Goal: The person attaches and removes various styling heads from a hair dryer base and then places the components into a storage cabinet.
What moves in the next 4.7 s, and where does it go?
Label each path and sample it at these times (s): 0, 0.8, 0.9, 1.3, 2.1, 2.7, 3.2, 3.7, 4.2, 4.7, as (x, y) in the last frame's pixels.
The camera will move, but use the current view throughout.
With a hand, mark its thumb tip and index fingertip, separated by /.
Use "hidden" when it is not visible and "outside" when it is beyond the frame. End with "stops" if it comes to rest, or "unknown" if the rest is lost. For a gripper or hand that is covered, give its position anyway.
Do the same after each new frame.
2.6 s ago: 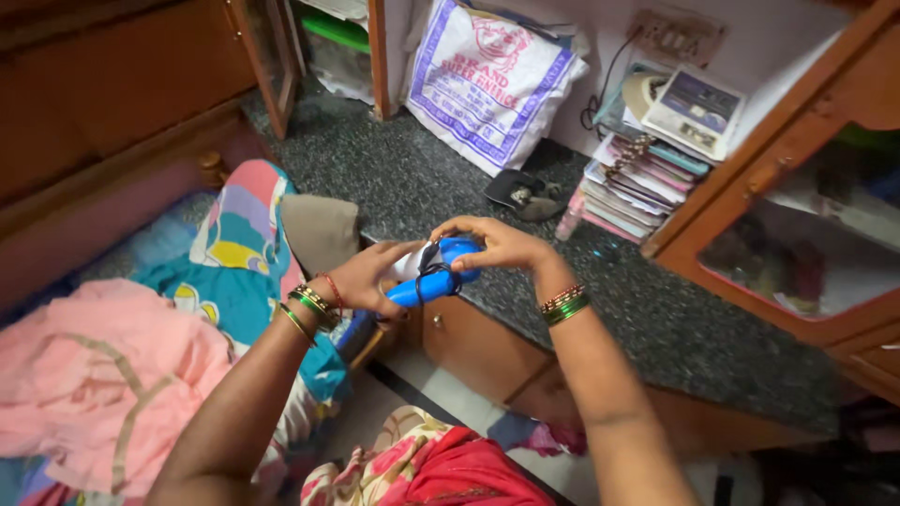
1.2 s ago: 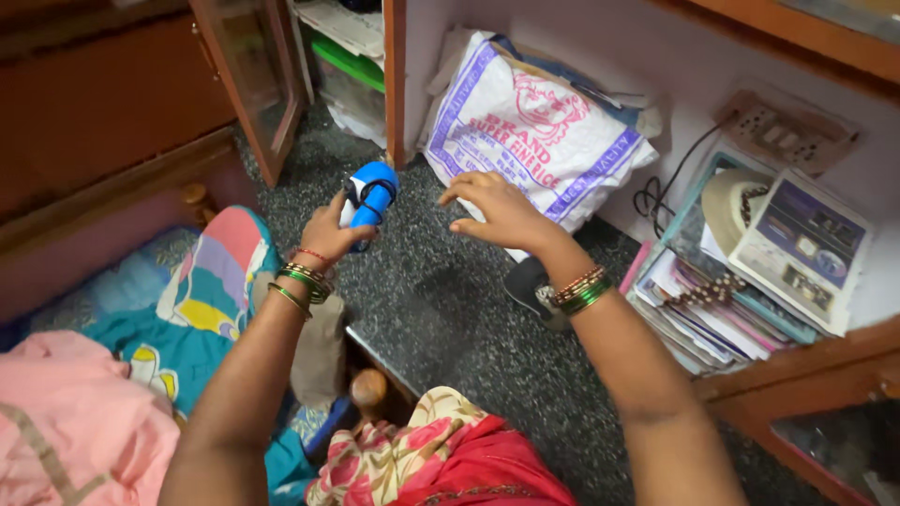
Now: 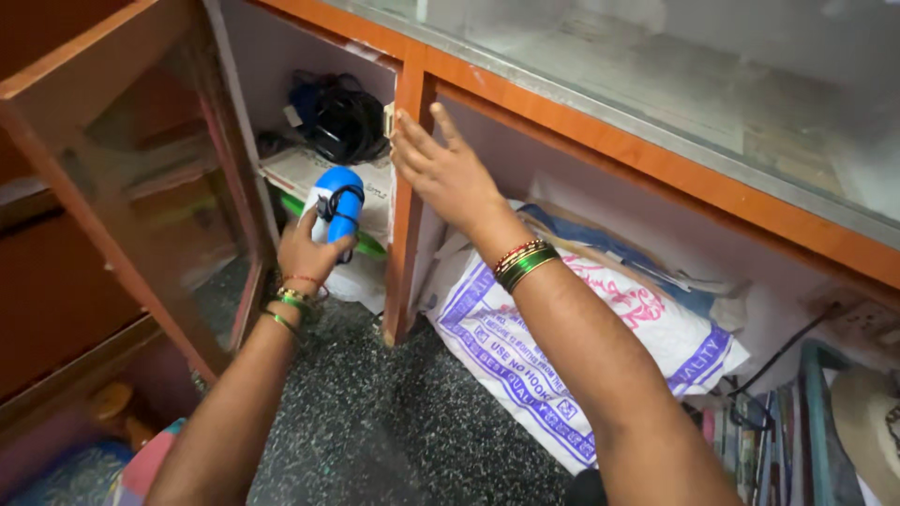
blue and white hair dryer: (336, 205) (412, 125) (413, 123) (416, 116) (412, 83) stops
left hand: (355, 241)/(319, 208) (413, 180)/(409, 158) (411, 175)/(410, 156) (412, 175)/(383, 138) (403, 185)/(413, 154) (414, 171)/(388, 135) (426, 167)/(396, 125) (445, 167)/(416, 126) (440, 173)/(402, 133) (403, 192)/(384, 162)
right hand: (417, 175)/(396, 148) (427, 135)/(429, 132) (429, 132)/(430, 129) (435, 122)/(433, 117) (426, 117)/(422, 114) (437, 117)/(434, 114) (442, 117)/(437, 109) (451, 110)/(443, 103) (447, 116)/(438, 108) (417, 102)/(413, 94)

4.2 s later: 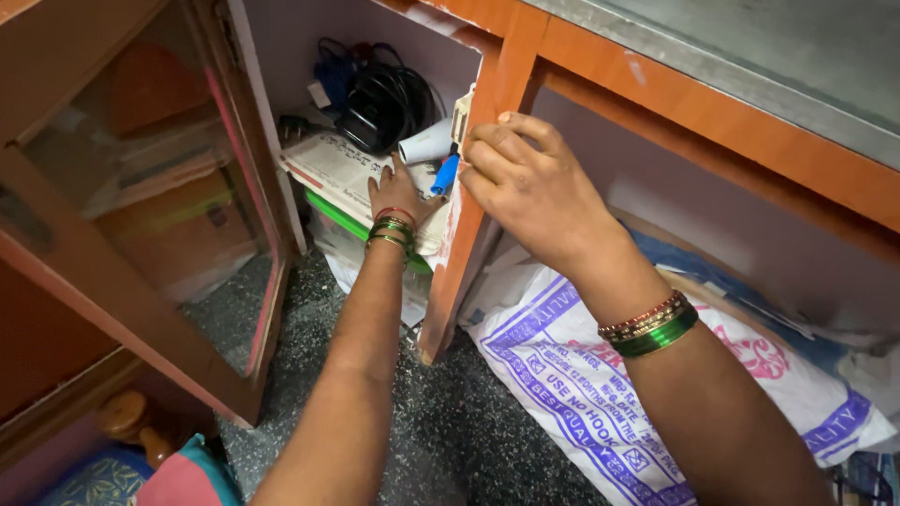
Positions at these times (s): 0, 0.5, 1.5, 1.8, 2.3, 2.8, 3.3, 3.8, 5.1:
left hand: (446, 203)/(389, 152) (398, 229)/(368, 190) (407, 330)/(403, 327) (471, 365)/(459, 359) (626, 413)/(611, 402) outside outside outside unknown
right hand: (485, 184)/(469, 169) (436, 170)/(427, 155) outside outside outside outside outside unknown

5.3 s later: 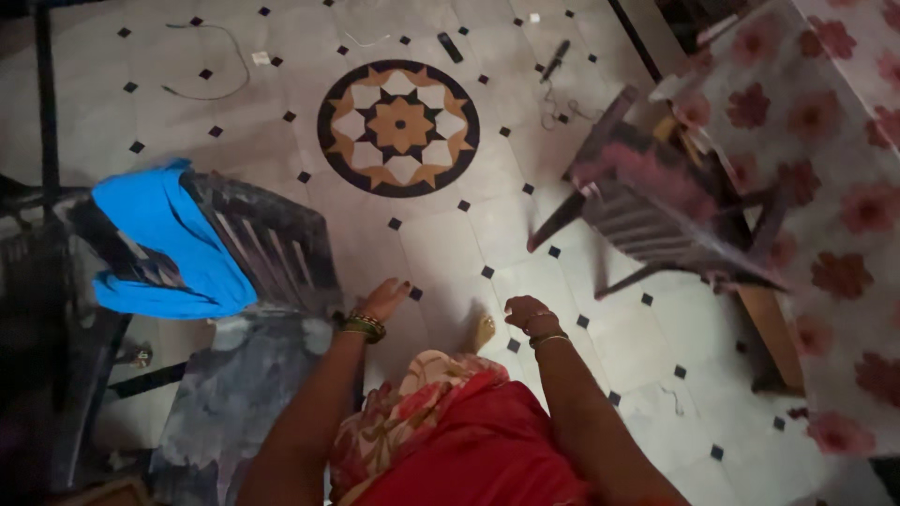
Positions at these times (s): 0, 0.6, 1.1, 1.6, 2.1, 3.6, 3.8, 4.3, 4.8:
left hand: (414, 280)/(400, 273) (397, 158)/(382, 175) (366, 83)/(359, 113) (380, 8)/(375, 32) outside outside outside outside outside/(484, 2)
right hand: (506, 319)/(507, 311) (515, 148)/(514, 143) (532, 93)/(536, 94) (528, 43)/(531, 44) outside outside outside (553, 15)/(566, 14) (546, 45)/(563, 43)

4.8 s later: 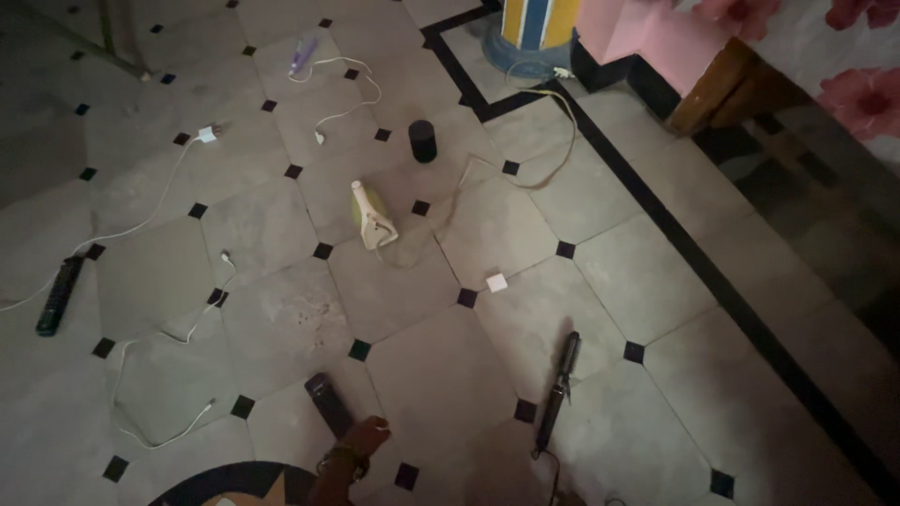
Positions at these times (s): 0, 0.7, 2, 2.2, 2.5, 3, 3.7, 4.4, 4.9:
black corded curling brush: (558, 391) (565, 414) outside outside outside hidden hidden hidden hidden
left hand: (394, 433)/(391, 426) (388, 453)/(381, 440) outside outside outside unknown
right hand: (532, 482)/(566, 451) (512, 460)/(536, 436) outside outside unknown

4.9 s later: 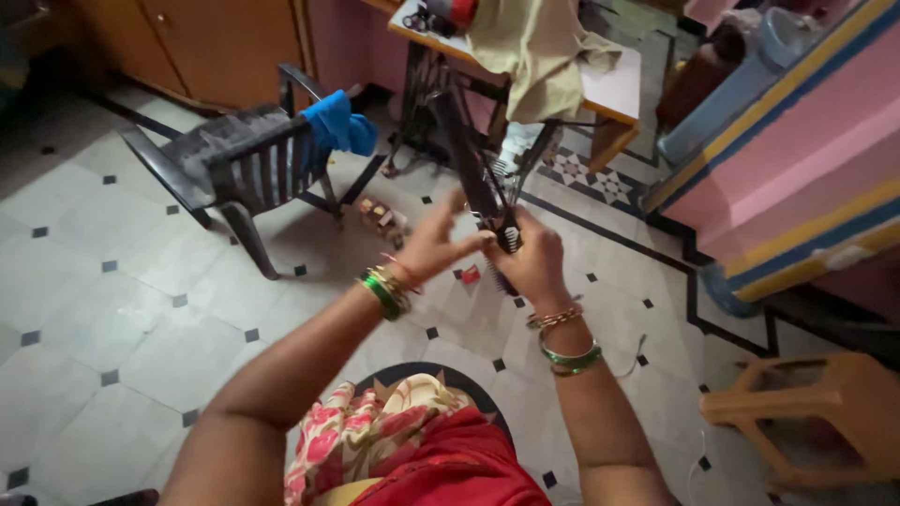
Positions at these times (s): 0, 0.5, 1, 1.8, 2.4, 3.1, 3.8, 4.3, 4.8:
black corded curling brush: (485, 200) (453, 166) (470, 171) (481, 171) (470, 155) (457, 166) (454, 170) (453, 168) (439, 156)
left hand: (488, 241)/(469, 183) (460, 164)/(458, 170) (464, 165)/(483, 162) (495, 173)/(491, 150) (484, 144)/(476, 153) (462, 144)/(473, 160) (452, 130)/(467, 154) (451, 150)/(458, 152) (443, 142)/(431, 137)
right hand: (480, 240)/(496, 220) (495, 206)/(502, 191) (490, 214)/(490, 207) (478, 204)/(478, 205) (470, 208)/(469, 209) (472, 223)/(465, 243) (481, 198)/(476, 198) (459, 211)/(464, 206) (469, 210)/(472, 211)

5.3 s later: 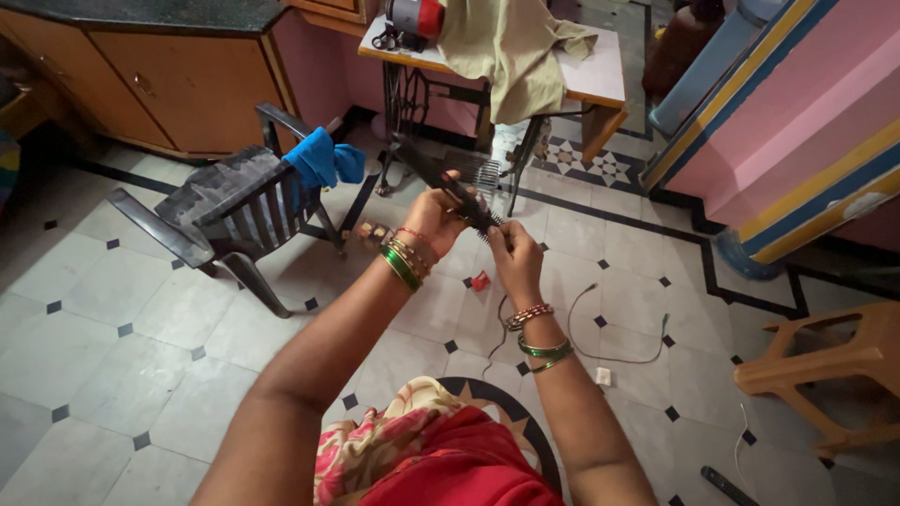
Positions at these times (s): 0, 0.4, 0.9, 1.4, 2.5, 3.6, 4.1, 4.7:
black corded curling brush: (457, 194) (474, 204) (458, 194) (466, 193) (463, 238) (469, 234) (466, 220) (462, 204)
left hand: (449, 187)/(457, 177) (467, 208)/(481, 186) (459, 188)/(448, 174) (448, 176)/(450, 175) (477, 217)/(475, 217) (458, 196)/(474, 194) (479, 202)/(476, 188) (476, 190)/(465, 175)
right hand: (493, 228)/(498, 237) (501, 224)/(507, 236) (493, 227)/(498, 232) (472, 241)/(465, 250) (497, 223)/(505, 222) (476, 254)/(470, 266) (499, 222)/(506, 217) (491, 204)/(499, 200)

